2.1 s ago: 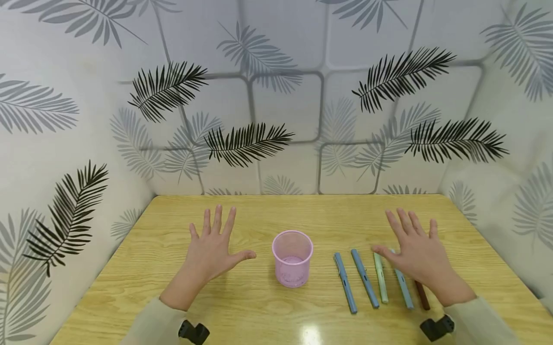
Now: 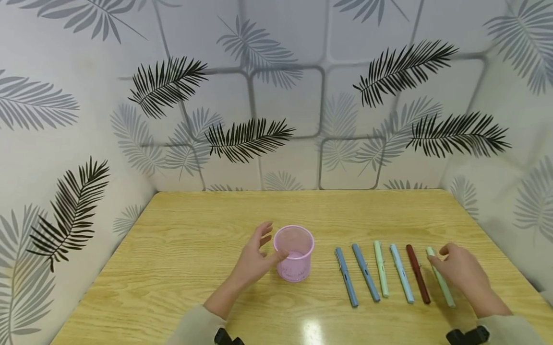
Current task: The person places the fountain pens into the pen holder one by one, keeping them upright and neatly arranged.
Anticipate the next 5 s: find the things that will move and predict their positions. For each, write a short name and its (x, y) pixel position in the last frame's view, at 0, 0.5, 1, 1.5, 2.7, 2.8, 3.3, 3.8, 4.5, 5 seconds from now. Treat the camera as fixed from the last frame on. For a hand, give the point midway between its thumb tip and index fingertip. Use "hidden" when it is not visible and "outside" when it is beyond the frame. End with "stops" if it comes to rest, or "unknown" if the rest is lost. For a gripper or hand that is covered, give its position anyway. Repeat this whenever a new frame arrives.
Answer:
light green fountain pen: (441, 277) (441, 277) (441, 277) (441, 277) (437, 264) (435, 264) (428, 256) (419, 251) (401, 243) (383, 238)
left hand: (281, 231) (287, 234) stops
right hand: (424, 248) (424, 259) (424, 263) (426, 262) (421, 249) (420, 247) (413, 240) (404, 236) (389, 227) (373, 224)

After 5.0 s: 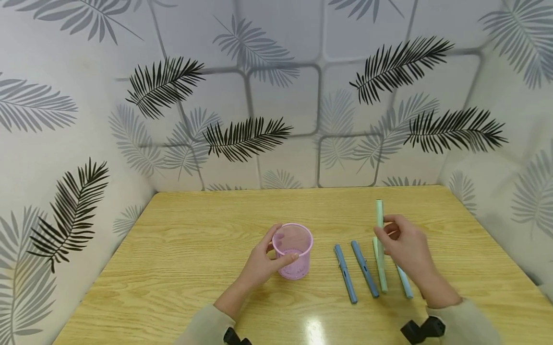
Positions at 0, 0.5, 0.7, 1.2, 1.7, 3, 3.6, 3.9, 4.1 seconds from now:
light green fountain pen: (380, 235) (361, 228) (353, 224) (334, 215) (320, 211) (306, 236) (296, 241) stops
right hand: (370, 220) (353, 216) (346, 212) (329, 204) (316, 201) (308, 225) (317, 223) (322, 223) (327, 222)

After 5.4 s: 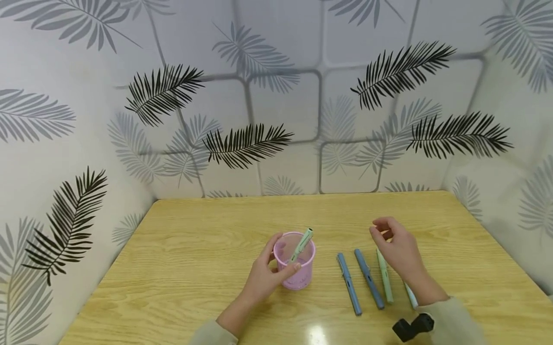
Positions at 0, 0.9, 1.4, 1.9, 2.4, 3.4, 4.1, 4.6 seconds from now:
right hand: (364, 223) (396, 230) (407, 236) (411, 248) (411, 257) (410, 263) (412, 261) (410, 255)

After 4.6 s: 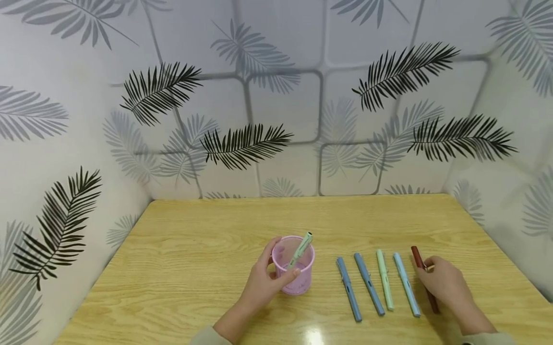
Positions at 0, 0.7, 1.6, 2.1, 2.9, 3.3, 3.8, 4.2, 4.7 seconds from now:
dark red fountain pen: (425, 280) (416, 267) (396, 258) (381, 254) (356, 251) (349, 249) (337, 241) (328, 238) (322, 236)
right hand: (411, 259) (403, 249) (386, 239) (372, 239) (351, 239) (345, 237) (333, 232) (326, 230) (321, 228)

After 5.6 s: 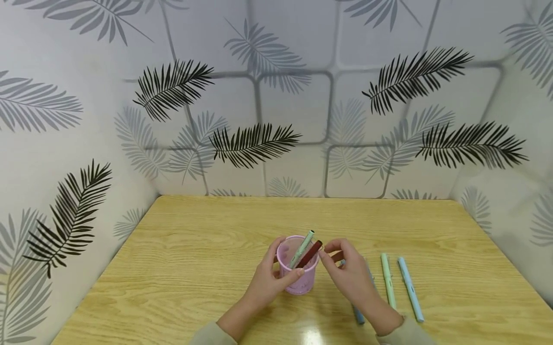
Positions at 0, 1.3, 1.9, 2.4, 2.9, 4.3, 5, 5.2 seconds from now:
right hand: (320, 245) (353, 248) (375, 248) (390, 245) (396, 246) (398, 269) stops

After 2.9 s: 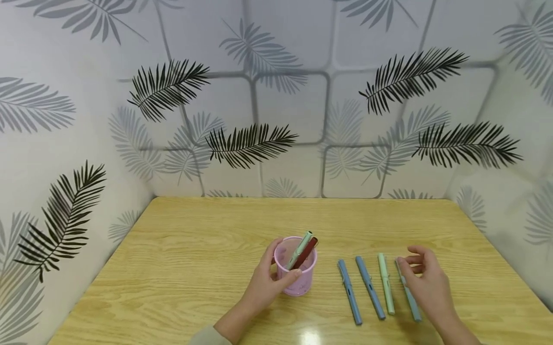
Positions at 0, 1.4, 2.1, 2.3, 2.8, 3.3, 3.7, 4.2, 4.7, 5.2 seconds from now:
light blue fountain pen: (409, 290) (406, 288) (408, 288) (408, 288) (406, 283) (404, 279) (398, 274) (385, 267) (370, 262) (350, 257)
right hand: (393, 246) (395, 268) (396, 270) (396, 270) (395, 264) (392, 259) (386, 255) (374, 248) (361, 246) (345, 243)

